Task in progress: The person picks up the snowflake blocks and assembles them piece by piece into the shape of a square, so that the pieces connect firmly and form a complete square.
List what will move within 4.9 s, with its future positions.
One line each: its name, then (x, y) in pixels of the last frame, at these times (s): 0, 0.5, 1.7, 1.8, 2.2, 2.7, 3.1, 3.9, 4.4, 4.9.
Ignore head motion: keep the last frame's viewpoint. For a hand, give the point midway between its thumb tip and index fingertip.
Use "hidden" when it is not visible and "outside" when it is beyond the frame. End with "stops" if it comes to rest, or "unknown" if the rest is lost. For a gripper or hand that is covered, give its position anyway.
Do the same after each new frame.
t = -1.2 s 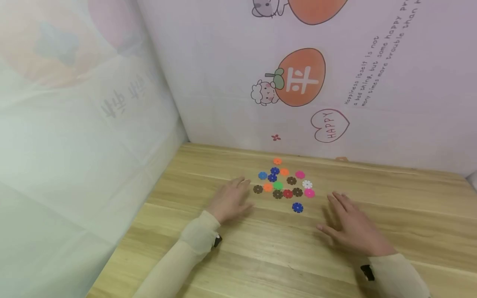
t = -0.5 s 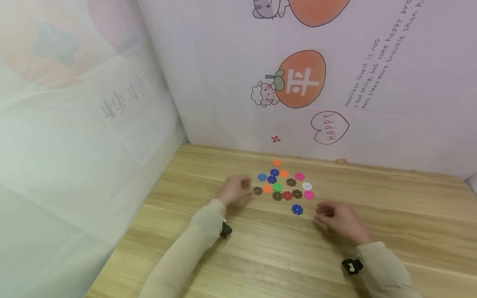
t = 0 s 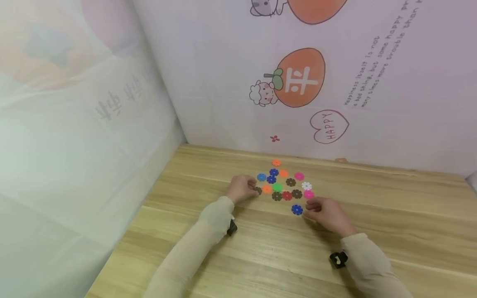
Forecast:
brown snowflake block: (258, 190) (259, 192) (269, 197) (272, 198) (275, 203) (276, 206) (276, 205) (259, 200) (261, 201) (263, 202)
dark blue snowflake block: (297, 209) (297, 209) (292, 201) (291, 201) (288, 204) (286, 206) (284, 205) (268, 198) (270, 199) (272, 200)
left hand: (262, 189) (265, 191) (277, 194) (279, 196) (282, 201) (282, 205) (281, 202) (264, 198) (266, 199) (269, 200)
right hand: (309, 210) (304, 210) (298, 203) (297, 203) (294, 204) (292, 208) (291, 207) (318, 198) (314, 195) (308, 200)

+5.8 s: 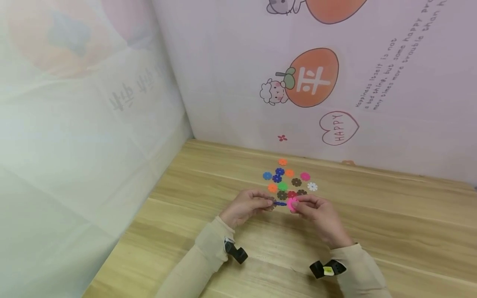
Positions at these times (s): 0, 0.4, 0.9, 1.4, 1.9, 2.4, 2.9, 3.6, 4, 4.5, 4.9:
dark blue snowflake block: (280, 204) (279, 203) (281, 206) (279, 202) (273, 198) stops
pink snowflake block: (293, 204) (292, 204) (291, 206) (289, 203) (282, 197) (280, 195) (281, 195) (282, 198) (284, 200) stops
brown snowflake block: (302, 193) (302, 193) (302, 193) (302, 193) (302, 193) (302, 193) (301, 192) (309, 198) (300, 203) (295, 204) (294, 203)
right hand: (297, 203) (297, 203) (296, 206) (298, 202) (315, 199) (311, 195) (308, 194) (314, 197) (305, 203) (300, 204) (299, 204)

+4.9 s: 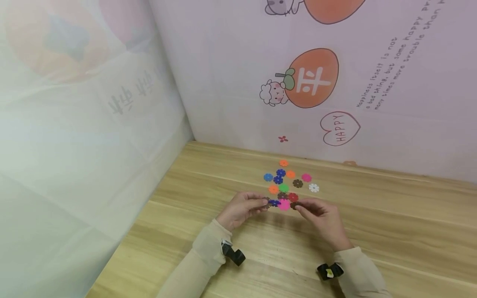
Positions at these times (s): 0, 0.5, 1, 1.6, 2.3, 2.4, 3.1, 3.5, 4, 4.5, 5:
brown snowflake block: (266, 203) (267, 205) (266, 209) (265, 211) (273, 222) (272, 224) (268, 235) stops
dark blue snowflake block: (274, 203) (275, 205) (274, 209) (274, 210) (280, 218) (279, 218) (273, 225) (271, 218) stops
pink snowflake block: (284, 204) (285, 206) (284, 209) (284, 211) (289, 215) (288, 215) (280, 217) (275, 210) (275, 209) (275, 212) (276, 214)
brown snowflake block: (295, 205) (294, 206) (293, 209) (292, 210) (297, 211) (296, 211) (284, 208) (275, 200) (275, 200) stops
left hand: (272, 202) (272, 204) (271, 209) (270, 210) (279, 212) (281, 212) (285, 215) (277, 209) stops
right hand: (300, 205) (300, 207) (297, 211) (296, 212) (302, 212) (301, 212) (296, 210) (305, 206) (299, 197) (298, 197) (295, 195)

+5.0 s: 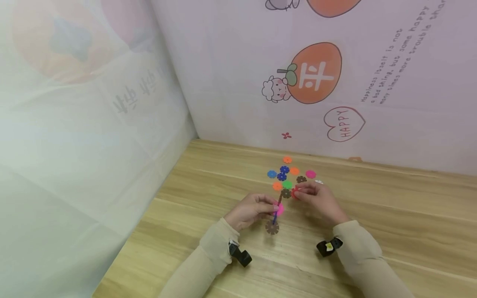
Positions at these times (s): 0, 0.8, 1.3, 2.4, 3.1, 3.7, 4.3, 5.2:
brown snowflake block: (272, 228) (269, 229) (271, 233) (274, 239) (273, 242) (270, 239) (272, 241) (272, 243)
dark blue snowflake block: (275, 218) (273, 221) (274, 225) (277, 231) (275, 234) stops
pink snowflake block: (279, 210) (280, 213) (281, 217) (281, 222) (276, 226) stops
brown snowflake block: (279, 200) (281, 204) (283, 207) (282, 213) (278, 216) stops
red snowflake block: (296, 192) (287, 196) (287, 199) (283, 203) (281, 207) (275, 204) stops
brown snowflake block: (286, 194) (286, 194) (286, 194) (286, 194) (286, 194) (286, 194) (284, 193) (286, 206)
left hand: (282, 208) (284, 210) (285, 214) (286, 217) (286, 207) (282, 204) stops
right hand: (299, 191) (290, 193) (290, 196) (290, 202) (289, 203) (295, 195) (290, 195) (293, 208)

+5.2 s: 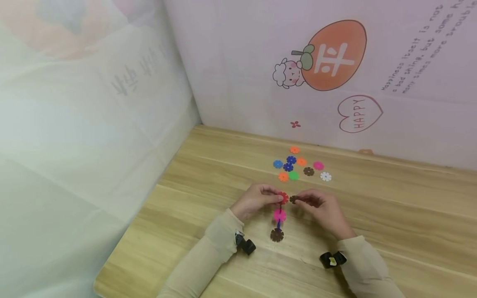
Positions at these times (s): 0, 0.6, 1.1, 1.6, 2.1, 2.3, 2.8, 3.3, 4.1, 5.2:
brown snowflake block: (277, 235) (278, 238) (276, 241) (284, 244) (291, 244) (293, 243) (300, 239) (301, 239) (304, 239) (315, 235)
dark blue snowflake block: (279, 225) (280, 227) (278, 230) (284, 233) (288, 234) (289, 233) (294, 231) (294, 232) (297, 233) (306, 231)
pink snowflake block: (279, 216) (280, 217) (279, 219) (282, 222) (284, 226) (284, 225) (288, 224) (289, 224) (291, 225) (298, 226)
brown snowflake block: (281, 207) (281, 208) (281, 209) (282, 212) (282, 218) (281, 218) (282, 217) (282, 218) (283, 220) (289, 223)
red snowflake block: (283, 198) (283, 198) (282, 200) (281, 202) (279, 212) (277, 213) (276, 212) (275, 213) (277, 215) (281, 220)
brown snowflake block: (294, 199) (292, 200) (290, 202) (290, 202) (286, 203) (284, 204) (282, 202) hidden hidden hidden
white snowflake block: (326, 176) (326, 176) (326, 176) (326, 176) (326, 176) (326, 176) (326, 176) (324, 175) (313, 191) (289, 201)
left hand: (288, 198) (288, 199) (287, 202) (289, 202) (293, 206) (292, 205) (290, 205) (289, 204) (290, 207) (290, 212)
right hand: (300, 201) (298, 202) (295, 204) (295, 204) (291, 206) (301, 199) (330, 176) (328, 176) (317, 190) (291, 199)

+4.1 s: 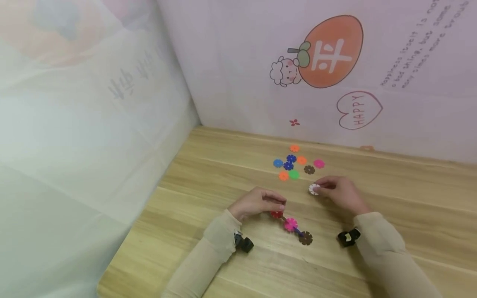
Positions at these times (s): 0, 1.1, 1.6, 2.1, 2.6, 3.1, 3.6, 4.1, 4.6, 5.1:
brown snowflake block: (306, 238) (316, 234) (319, 231) (320, 229) (321, 229) (320, 232) stops
dark blue snowflake block: (298, 232) (307, 230) (310, 228) (310, 227) (311, 228) (311, 230) stops
pink snowflake block: (291, 224) (299, 225) (301, 224) (301, 223) (302, 224) stops
brown snowflake block: (284, 219) (290, 222) (292, 221) (292, 223) stops
red snowflake block: (277, 214) (281, 219) stops
white snowflake block: (314, 190) (289, 199) (287, 200) (286, 203) stops
right hand: (318, 188) (291, 198) (290, 199) (288, 203) (287, 206) (287, 206) (300, 188) (307, 177) (297, 176) (296, 181)

